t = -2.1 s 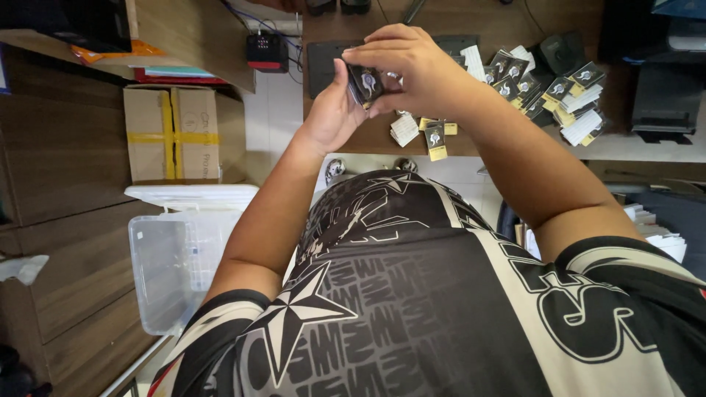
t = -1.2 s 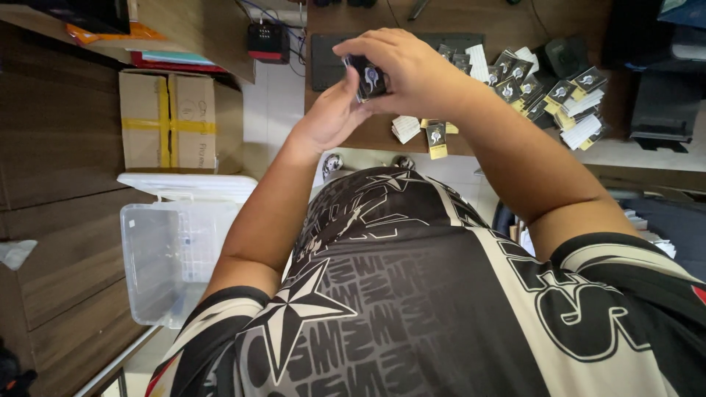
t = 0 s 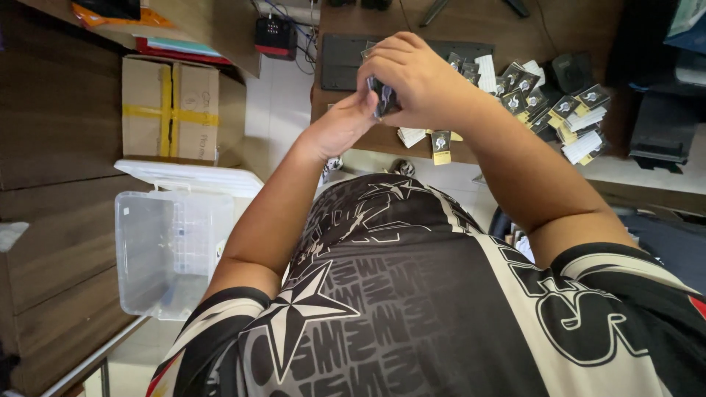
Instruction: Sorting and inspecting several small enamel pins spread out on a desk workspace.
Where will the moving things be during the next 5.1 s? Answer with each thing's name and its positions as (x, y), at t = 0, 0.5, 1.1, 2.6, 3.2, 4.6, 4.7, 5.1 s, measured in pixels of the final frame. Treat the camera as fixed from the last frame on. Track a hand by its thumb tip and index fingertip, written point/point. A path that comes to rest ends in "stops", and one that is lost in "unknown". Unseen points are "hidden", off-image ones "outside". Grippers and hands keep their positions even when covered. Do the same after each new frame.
stack of black bagged enamel pins: (383, 97) (371, 95) (376, 91) (378, 57) (341, 66) stops
bagged enamel pin on black card: hidden hidden hidden hidden (421, 94) (397, 99) (398, 96) (402, 95)
left hand: (369, 95)/(391, 88) (376, 114)/(390, 109) (379, 119)/(383, 114) (366, 143)/(370, 146) (378, 138)/(385, 139) (356, 88)/(374, 85) (352, 82)/(370, 79) (348, 78)/(372, 80)
right hand: (382, 114)/(368, 86) (378, 125)/(365, 95) (391, 126)/(371, 98) (396, 90)/(407, 84) (415, 119)/(435, 106) (393, 100)/(393, 91) (399, 105)/(403, 89) (396, 104)/(406, 87)

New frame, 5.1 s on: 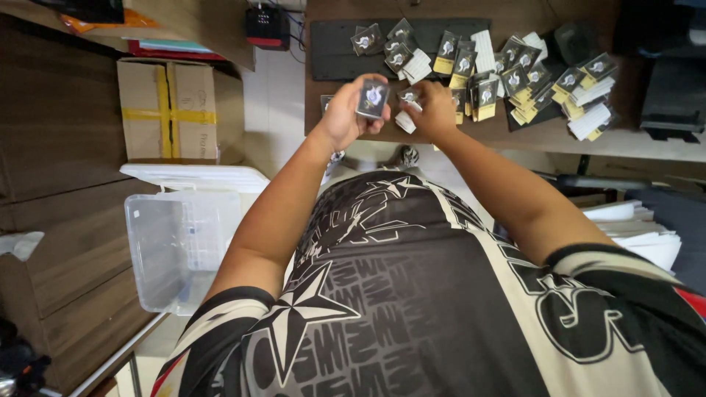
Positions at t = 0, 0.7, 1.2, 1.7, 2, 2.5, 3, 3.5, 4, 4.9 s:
stack of black bagged enamel pins: (373, 98) (384, 58) (373, 56) (365, 63) (358, 68) (368, 89) (366, 86) (371, 82) (373, 74) (401, 36)
bagged enamel pin on black card: (410, 97) (391, 64) (380, 61) (366, 64) hidden hidden hidden hidden hidden hidden
bagged enamel pin on black card: hidden hidden hidden hidden hidden hidden hidden (409, 85) (403, 41) (403, 35)
left hand: (358, 81)/(382, 83) (372, 63)/(375, 50) (371, 65)/(374, 30) (347, 58)/(380, 43) (339, 57)/(373, 51) (352, 77)/(385, 75) (352, 71)/(382, 71) (356, 67)/(387, 69) (358, 61)/(387, 62) (374, 19)/(424, 11)
right hand: (404, 106)/(415, 89) (404, 62)/(406, 64) (392, 61)/(389, 63) (375, 71)/(376, 72) (393, 97)/(399, 91) (407, 111)/(414, 82) (416, 95)/(420, 86) (417, 88)/(416, 77) (425, 54)/(427, 45) (414, 67)/(413, 53)

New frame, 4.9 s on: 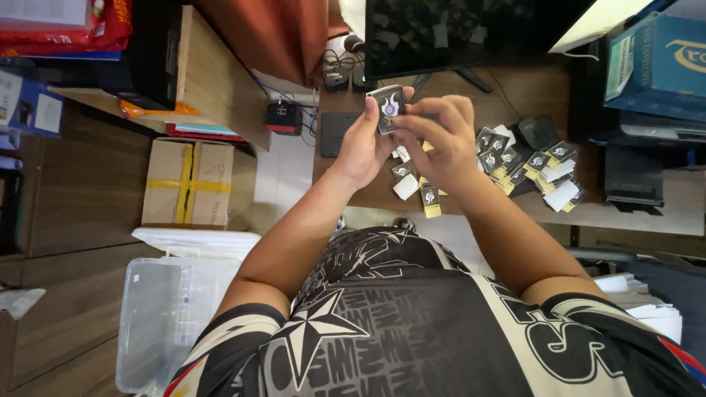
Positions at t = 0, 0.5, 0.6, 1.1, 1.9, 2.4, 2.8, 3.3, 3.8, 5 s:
stack of black bagged enamel pins: (388, 109) (400, 112) (402, 111) (393, 120) (398, 113) (397, 113) (400, 117) (403, 117) (397, 110) (382, 87)
left hand: (367, 98)/(405, 93) (385, 104)/(412, 105) (386, 104)/(413, 105) (378, 103)/(408, 110) (374, 97)/(408, 108) (375, 94)/(413, 105) (377, 94)/(418, 103) (378, 96)/(422, 113) (377, 96)/(420, 108) (357, 75)/(409, 83)
right hand: (399, 131)/(398, 119) (411, 113)/(415, 93) (417, 110)/(421, 95) (429, 120)/(415, 110) (413, 101)/(412, 90) (408, 100)/(414, 86) (398, 146)/(391, 91) (407, 146)/(397, 92) (447, 98)/(443, 73) (429, 164)/(435, 154)

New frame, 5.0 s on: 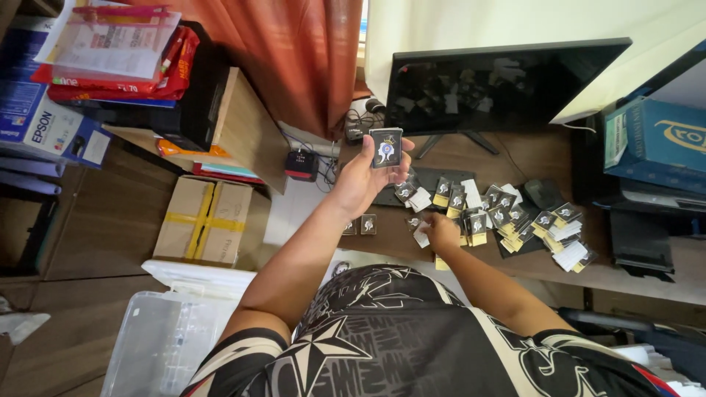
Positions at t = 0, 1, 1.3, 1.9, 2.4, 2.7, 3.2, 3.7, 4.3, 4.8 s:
stack of black bagged enamel pins: (385, 148) (385, 149) (394, 148) (401, 153) (394, 153) (401, 154) (402, 163) (410, 174) stops
bagged enamel pin on black card: hidden (427, 215) (447, 145) (450, 140) (414, 148) (404, 155) hidden hidden hidden hidden
left hand: (366, 135)/(407, 147) (366, 136)/(408, 150) (374, 135)/(415, 148) (381, 137)/(422, 151) (380, 148)/(413, 151) (380, 149)/(422, 154) (382, 155)/(420, 171) (385, 156)/(426, 174) (387, 159)/(431, 175) (386, 158)/(432, 177)
right hand: (421, 228)/(428, 219) (417, 227)/(434, 206) (439, 171)/(458, 133) (460, 142)/(463, 132) (422, 157)/(431, 158) (406, 167)/(423, 167) (395, 188)/(398, 137) (408, 192)/(401, 150) (413, 192)/(409, 145) (412, 194)/(413, 152)

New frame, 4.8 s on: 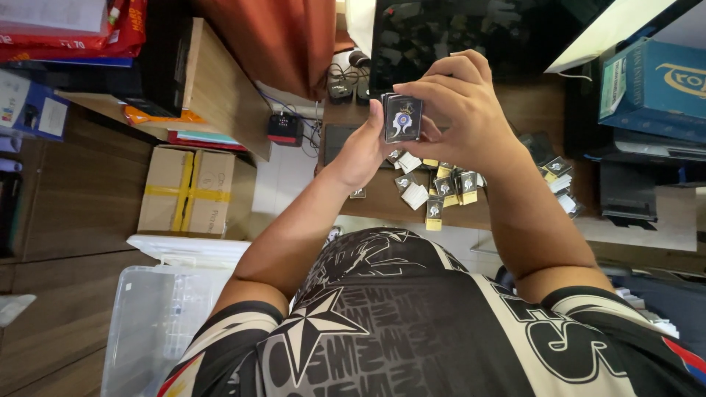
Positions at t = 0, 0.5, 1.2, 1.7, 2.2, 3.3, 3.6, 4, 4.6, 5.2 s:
stack of black bagged enamel pins: (403, 119) (387, 113) (385, 123) (385, 125) (379, 109) (405, 129) (415, 131) (411, 126) (417, 134) (408, 139)
bagged enamel pin on black card: hidden hidden (411, 190) (416, 192) (430, 120) (424, 128) (416, 132) hidden hidden hidden
left hand: (370, 100)/(424, 118) (381, 109)/(410, 106) (379, 118)/(407, 119) (381, 120)/(407, 121) (360, 100)/(398, 98) (387, 112)/(426, 131) (389, 113)/(433, 134) (389, 116)/(433, 132) (387, 124)/(429, 134) (398, 147)/(424, 142)
right hand: (403, 140)/(400, 89) (421, 117)/(419, 110) (408, 201)/(420, 179) (415, 199)/(419, 177) (435, 132)/(442, 114) (449, 125)/(429, 123) (444, 122)/(421, 123) (406, 159)/(402, 94) (411, 154)/(403, 106) (406, 158)/(394, 100)

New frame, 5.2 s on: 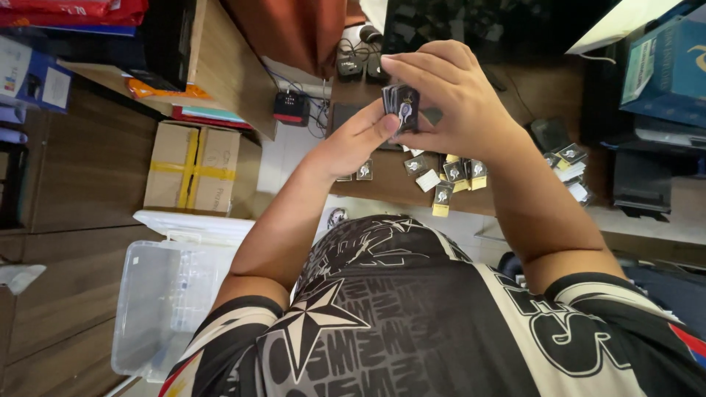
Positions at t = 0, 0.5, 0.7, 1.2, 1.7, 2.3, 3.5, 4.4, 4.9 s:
stack of black bagged enamel pins: (403, 109) (400, 129) (398, 129) (392, 113) (361, 121) (372, 133) (349, 138) (349, 138) hidden
bagged enamel pin on black card: (428, 180) (428, 180) (428, 180) (428, 180) (428, 180) hidden (393, 121) (383, 96) outside
left hand: (394, 118)/(423, 110) (394, 133)/(419, 128) (392, 133)/(417, 128) (386, 126)/(383, 118) (355, 131)/(352, 130) (355, 147)/(356, 144) (348, 149)/(351, 146) (357, 146)/(364, 148) (364, 91)/(379, 76)
right hand: (403, 129)/(387, 65) (407, 157)/(381, 103) (407, 158)/(382, 106) (397, 132)/(379, 90) (377, 121)/(375, 113) (378, 135)/(379, 135) (395, 145)/(403, 129) (390, 134)/(395, 130) (393, 109)/(396, 102)

